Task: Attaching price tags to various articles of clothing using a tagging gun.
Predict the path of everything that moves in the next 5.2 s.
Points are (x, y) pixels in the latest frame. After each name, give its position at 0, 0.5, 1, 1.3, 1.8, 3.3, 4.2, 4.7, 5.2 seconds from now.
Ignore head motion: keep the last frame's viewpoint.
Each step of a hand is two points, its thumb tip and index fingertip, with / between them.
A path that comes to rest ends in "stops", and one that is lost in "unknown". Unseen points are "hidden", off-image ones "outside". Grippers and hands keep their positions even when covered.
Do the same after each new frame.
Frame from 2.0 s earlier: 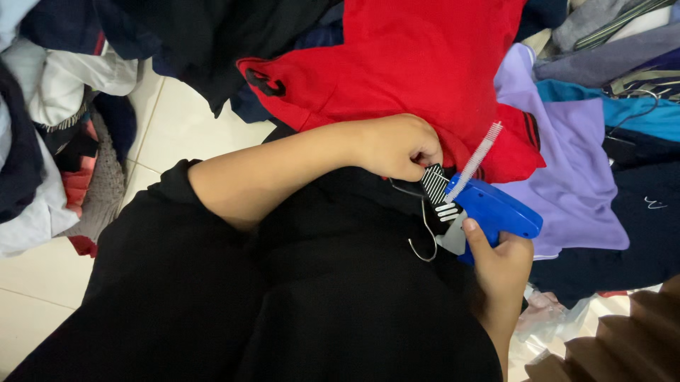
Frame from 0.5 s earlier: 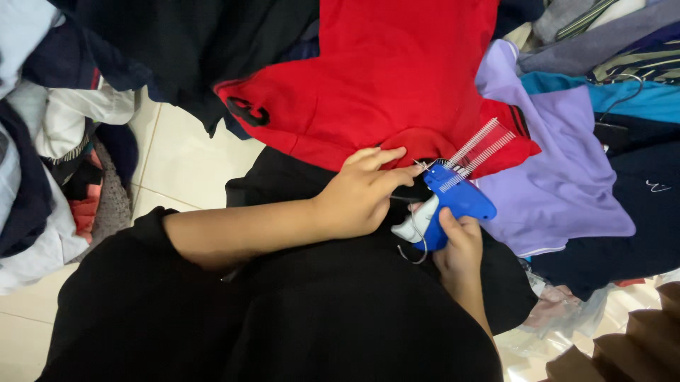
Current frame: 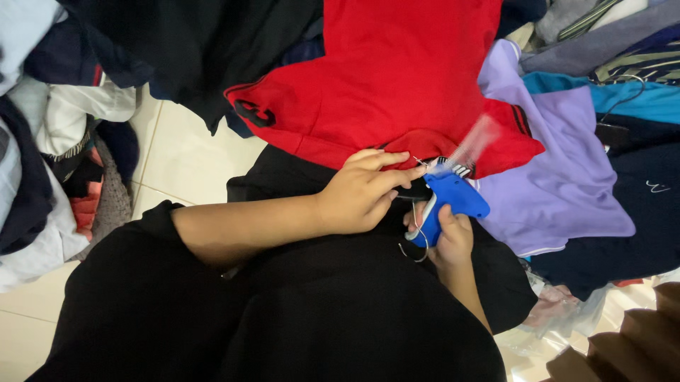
blue tagging gun: (450, 199) (444, 208) (557, 257) (580, 304) (554, 282) stops
red polo shirt on hanger: (398, 74) (400, 71) (402, 59) outside (437, 11) outside outside stops
lavender polo shirt on hanger: (558, 175) (558, 175) (558, 175) (558, 175) (558, 175) (558, 175) (558, 175) (547, 173) (604, 189)
black-and-white striped tag: (455, 168) (453, 172) (400, 164) (357, 124) (372, 132) hidden outside stops
left hand: (398, 197)/(409, 190) (422, 193)/(419, 172) (425, 172)/(426, 169) (438, 176)/(437, 173) (446, 194)/(442, 185) (88, 116)/(79, 60) (419, 46)/(431, 28) (522, 156)/(531, 143) (586, 306)/(611, 307)
right hand: (450, 209)/(420, 219) (448, 216)/(414, 212) (538, 269)/(540, 244) (577, 309)/(564, 298) (602, 272)/(610, 270) unknown

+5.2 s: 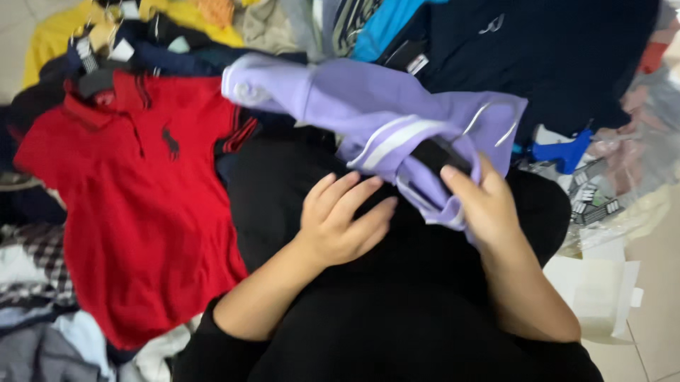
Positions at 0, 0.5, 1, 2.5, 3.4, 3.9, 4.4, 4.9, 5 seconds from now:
lavender polo shirt on hanger: (388, 117) (377, 165) (376, 168) (371, 166) (364, 170) (355, 177) (354, 174) stops
left hand: (387, 221)/(391, 209) (355, 207)/(354, 204) (353, 207)/(351, 201) (393, 229)/(387, 229) (376, 235)/(382, 230) (366, 237)/(366, 234) (362, 239)/(365, 238) (361, 245)/(368, 241) (362, 246)/(368, 241)
right hand: (450, 178)/(456, 157) (415, 220)/(412, 219) (409, 215)/(408, 220) (404, 215)/(406, 223) (395, 244)/(396, 241) (385, 240)/(389, 244) (385, 241)/(389, 238) stops

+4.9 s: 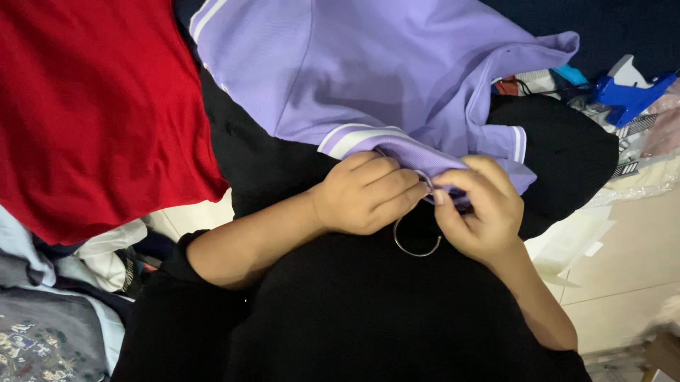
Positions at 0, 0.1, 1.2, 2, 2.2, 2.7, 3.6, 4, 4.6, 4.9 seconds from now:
lavender polo shirt on hanger: (377, 74) (377, 77) (430, 86) (409, 88) (406, 88) (398, 92) (380, 75) (387, 78) (399, 97) (408, 101)
black-and-white striped tag: hidden hidden hidden (629, 178) (629, 178) (631, 172) (603, 155) (601, 157) (625, 172) outside
left hand: (417, 201)/(422, 194) (417, 203)/(423, 195) (390, 190)/(393, 163) unknown
right hand: (442, 192)/(441, 187) (438, 190)/(438, 189) outside (606, 139)/(642, 135) (598, 136)/(642, 135) (617, 175)/(637, 180) (587, 165)/(603, 173) (591, 170)/(602, 174) (626, 196)/(630, 199) outside

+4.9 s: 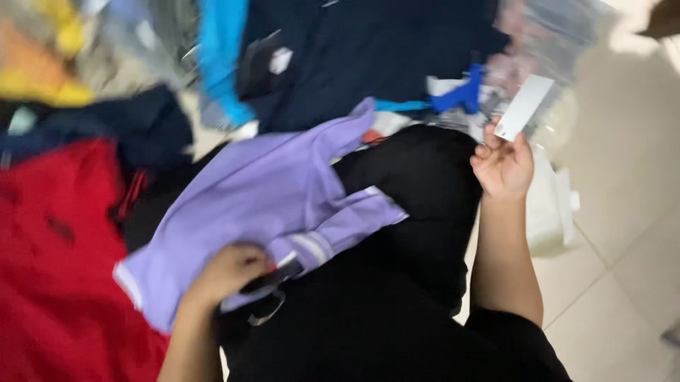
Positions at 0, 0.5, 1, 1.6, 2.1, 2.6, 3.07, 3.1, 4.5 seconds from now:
blue tagging gun: (460, 92) (460, 92) (460, 92) (460, 92) (460, 92) (453, 94) (455, 92) (457, 89) (374, 210)
lavender polo shirt on hanger: (255, 212) (211, 241) (114, 284) (211, 226) (216, 219) (225, 211) (232, 206) (234, 207) (211, 228)
black-and-white striped tag: (524, 107) (275, 236) (312, 203) (303, 247) (304, 245) (308, 248) (310, 249) (311, 249) (303, 247)
left hand: (268, 269)/(269, 274) (255, 271)/(268, 283) (176, 292)/(187, 285) (271, 247)/(279, 238) (281, 257)/(287, 245) (286, 255)/(283, 252) (289, 259)/(290, 251) (290, 259)/(290, 250) (278, 258)/(285, 245)
right hand: (521, 141)/(497, 126) (282, 239)/(258, 229) (312, 222)/(313, 213) (293, 251)/(293, 249) (302, 250)/(299, 248) (457, 97)/(458, 99) (452, 90)/(448, 110) (452, 88)/(448, 108) (335, 264)/(333, 235)

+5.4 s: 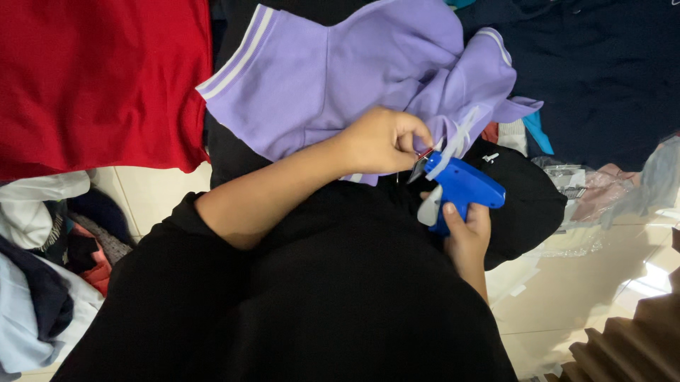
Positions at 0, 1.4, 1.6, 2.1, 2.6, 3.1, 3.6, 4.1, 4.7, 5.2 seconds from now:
blue tagging gun: (462, 188) (455, 175) (455, 179) (562, 194) (603, 164) (607, 173) stops
lavender polo shirt on hanger: (372, 80) (366, 76) (371, 76) (388, 74) (416, 85) (425, 83) (392, 90) (420, 86) (628, 190) (546, 147)
left hand: (416, 163)/(430, 152) (415, 162)/(432, 142) (416, 162)/(429, 148) (402, 149)/(401, 143) (443, 195)/(445, 142) (451, 177)/(460, 175) (371, 204)/(374, 149) (421, 156)/(413, 120) outside unknown
right hand: (444, 209)/(456, 188) (448, 197)/(447, 179) (447, 203)/(440, 181) (541, 208)/(531, 187) (588, 175)/(588, 174) (456, 164)/(465, 129) (426, 155)/(454, 116) (505, 139)/(531, 113) (573, 194)/(607, 188) (630, 223)/(656, 219)

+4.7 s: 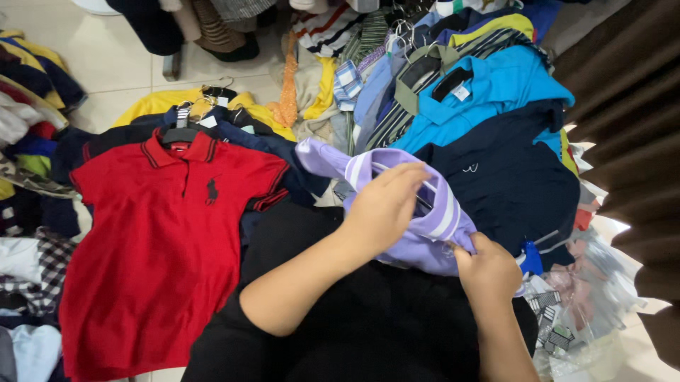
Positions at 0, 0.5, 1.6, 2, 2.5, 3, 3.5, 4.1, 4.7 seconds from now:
lavender polo shirt on hanger: (414, 218) (393, 221) (375, 95) (177, 215) (171, 228) (173, 220) stops
navy polo shirt on hanger: (510, 180) (510, 180) (510, 180) (510, 180) (510, 180) (510, 180) (510, 180) (501, 192) (508, 186)
black-and-white striped tag: hidden hidden (448, 18) (178, 110) hidden hidden hidden hidden hidden
left hand: (420, 192)/(431, 183) (370, 152)/(366, 123) (240, 198)/(245, 192) outside (248, 269)/(243, 248) (243, 262)/(240, 262) (385, 176)/(381, 172) (385, 182)/(378, 192) (426, 194)/(421, 194)
right hand: (460, 256)/(473, 246) (486, 254)/(499, 248) (500, 142)/(523, 113) (286, 139)/(279, 120) (377, 202)/(376, 197) (453, 269)/(457, 264) (454, 289)/(454, 279) (459, 228)/(460, 226) (454, 230)/(462, 220)

